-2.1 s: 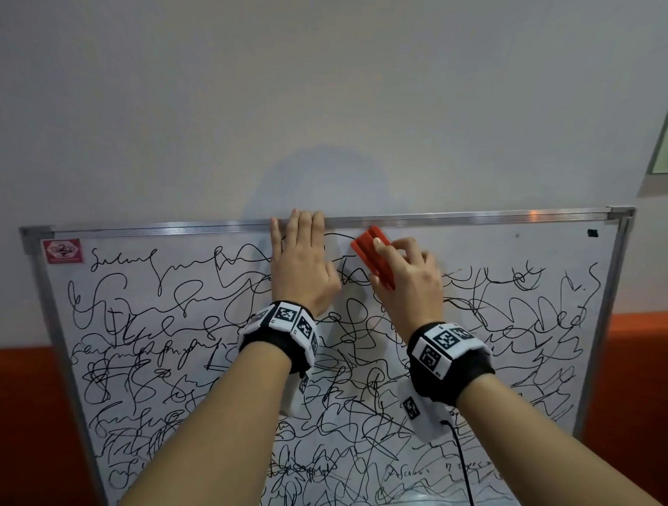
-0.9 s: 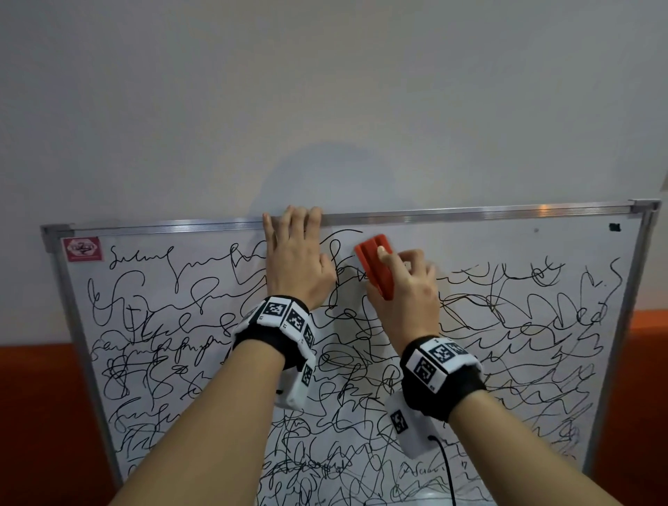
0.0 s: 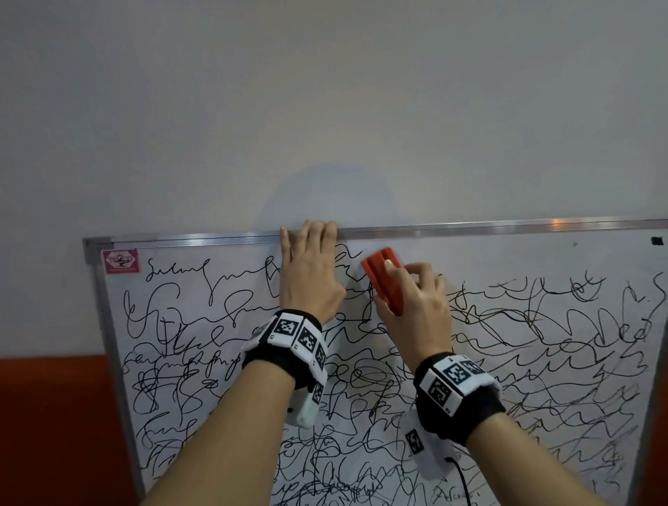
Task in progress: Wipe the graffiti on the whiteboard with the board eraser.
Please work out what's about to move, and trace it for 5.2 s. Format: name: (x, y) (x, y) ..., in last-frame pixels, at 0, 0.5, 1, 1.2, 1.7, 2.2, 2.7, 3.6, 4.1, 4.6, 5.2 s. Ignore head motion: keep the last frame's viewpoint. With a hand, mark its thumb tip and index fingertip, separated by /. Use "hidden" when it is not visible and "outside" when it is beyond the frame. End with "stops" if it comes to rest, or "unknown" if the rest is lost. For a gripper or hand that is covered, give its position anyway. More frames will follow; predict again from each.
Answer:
orange board eraser: (385, 279) (391, 268) (387, 285) (382, 265) (390, 267) (374, 275) (377, 274) (347, 291) (357, 280) (392, 290) (373, 278)
left hand: (331, 276)/(333, 221) (338, 274)/(332, 220) (345, 272)/(331, 216) (346, 272)/(332, 216) (318, 270)/(317, 228) (300, 278)/(291, 242) (292, 291)/(293, 236) (292, 289)/(294, 232) (296, 288)/(293, 230) stops
right hand: (376, 300)/(389, 267) (387, 291)/(394, 259) (386, 306)/(390, 273) (385, 289)/(385, 251) (395, 294)/(391, 258) (378, 304)/(378, 267) (372, 298)/(380, 262) (334, 306)/(350, 278) (350, 301)/(362, 270) (386, 311)/(397, 279) (376, 305)/(378, 272)

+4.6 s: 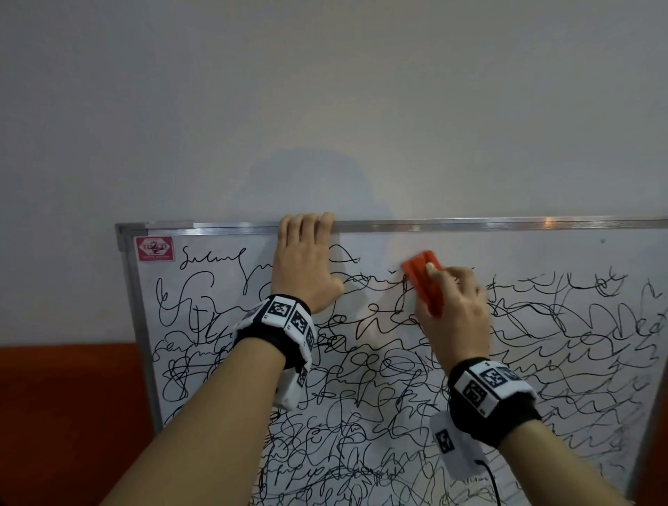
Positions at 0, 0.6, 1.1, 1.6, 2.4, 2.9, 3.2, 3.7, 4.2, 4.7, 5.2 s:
orange board eraser: (426, 282) (407, 270) (387, 265) (379, 267) (336, 267) (347, 265) (336, 265) (313, 271) (310, 260) (291, 267) (265, 282)
left hand: (330, 279)/(328, 223) (335, 281)/(329, 224) (319, 277)/(323, 220) (289, 285)/(285, 222) (298, 279)/(284, 216) (297, 279)/(285, 216) (272, 270)/(274, 218) (247, 271)/(235, 220) (205, 267)/(188, 218) (147, 304)/(133, 288) (135, 328)/(153, 325)
right hand: (419, 302)/(432, 272) (410, 296)/(413, 264) (397, 297)/(389, 260) (388, 297)/(375, 255) (342, 294)/(333, 253) (352, 292)/(344, 254) (339, 291)/(332, 253) (318, 300)/(310, 261) (314, 288)/(309, 250) (298, 295)/(288, 258) (281, 302)/(261, 272)

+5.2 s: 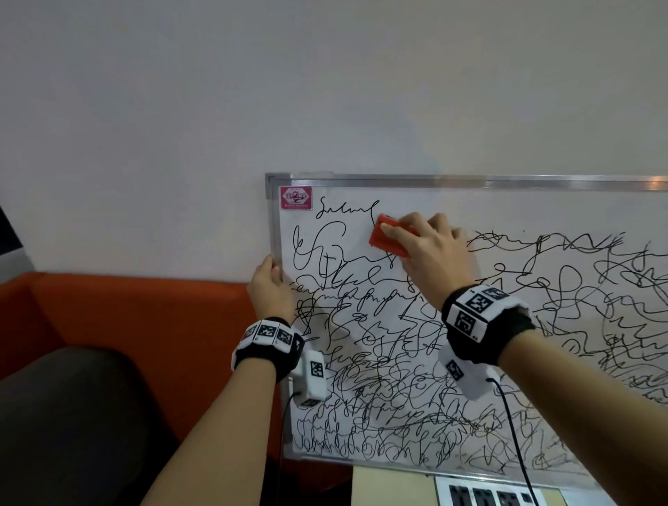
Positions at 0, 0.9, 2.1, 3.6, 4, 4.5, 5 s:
orange board eraser: (394, 236) (384, 221) (363, 224) (348, 222) (363, 218) (361, 232) (343, 230)
left hand: (270, 270)/(282, 270) (271, 271)/(267, 259) stops
right hand: (406, 256)/(391, 225) (386, 247)/(385, 208) (379, 251)/(361, 214) (360, 242)/(345, 210) (373, 245)/(362, 210) (372, 257)/(360, 225) (356, 254)/(341, 222)

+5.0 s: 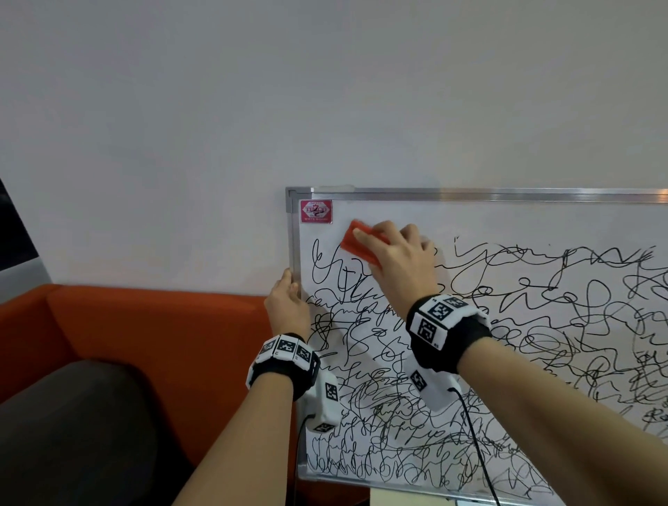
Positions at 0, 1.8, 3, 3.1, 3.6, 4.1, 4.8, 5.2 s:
orange board eraser: (363, 243) (326, 278) (359, 265) (353, 280) (366, 268) (363, 272) (380, 274) (376, 280)
right hand: (376, 267)/(361, 235) (350, 291)/(319, 265) (374, 293)/(356, 258) (374, 304)/(346, 273) (382, 295)/(363, 260) (379, 302)/(360, 266) (395, 294)/(376, 266) (391, 300)/(370, 272)

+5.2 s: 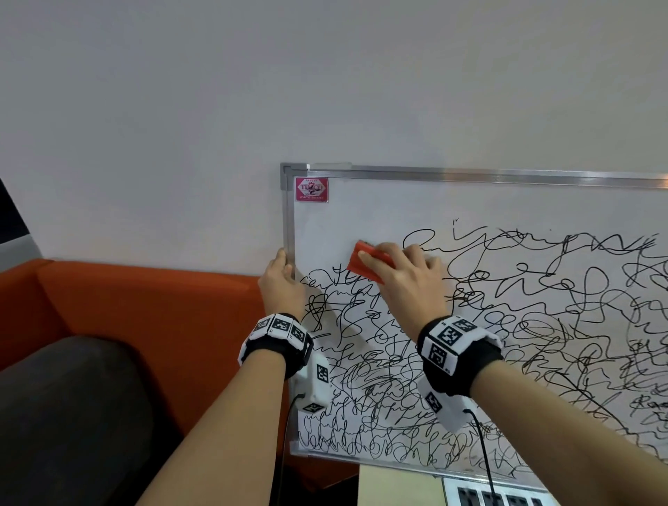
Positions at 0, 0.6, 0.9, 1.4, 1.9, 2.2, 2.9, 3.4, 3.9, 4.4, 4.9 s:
orange board eraser: (372, 262) (352, 269) (349, 267) (364, 270) (350, 268) (384, 259) (394, 259) (411, 259) (427, 252) (440, 251) (425, 257)
left hand: (282, 269)/(277, 253) (283, 268)/(279, 252) (282, 268)/(278, 252) (283, 270)/(279, 253) (284, 270)/(281, 253) (283, 270)/(280, 251) (341, 283)/(360, 218) (353, 287)/(357, 219) (358, 292)/(356, 223) (352, 292)/(356, 223) (359, 296)/(355, 225)
right hand: (386, 283)/(365, 254) (369, 290)/(343, 262) (369, 292)/(342, 261) (391, 299)/(357, 263) (375, 307)/(344, 263) (393, 286)/(386, 249) (393, 286)/(394, 246) (415, 282)/(414, 246) (429, 280)/(428, 241) (444, 277)/(441, 240) (438, 288)/(423, 248)

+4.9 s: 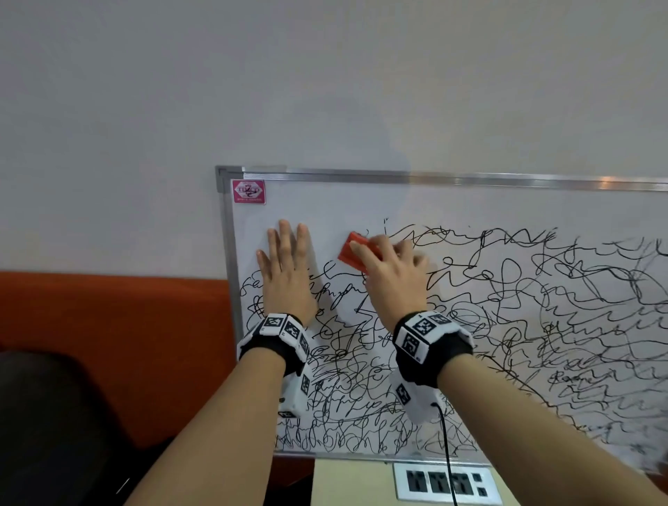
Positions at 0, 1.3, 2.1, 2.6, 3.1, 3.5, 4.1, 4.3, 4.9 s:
orange board eraser: (361, 255) (381, 252) (395, 260) (389, 260) (413, 241) (392, 233) (420, 244) (427, 237) (434, 239)
left hand: (303, 295)/(294, 226) (346, 285)/(338, 215) (344, 290)/(336, 221) (344, 291)/(336, 222) (365, 241)/(353, 198) (360, 243)/(351, 200) (372, 247)/(351, 201) stops
right hand: (375, 283)/(359, 246) (376, 271)/(385, 240) (386, 279)/(401, 247) (390, 282)/(392, 249) (413, 265)/(417, 230) (398, 259)/(393, 224) (425, 269)/(422, 235) (430, 266)/(429, 231) (443, 267)/(435, 234)

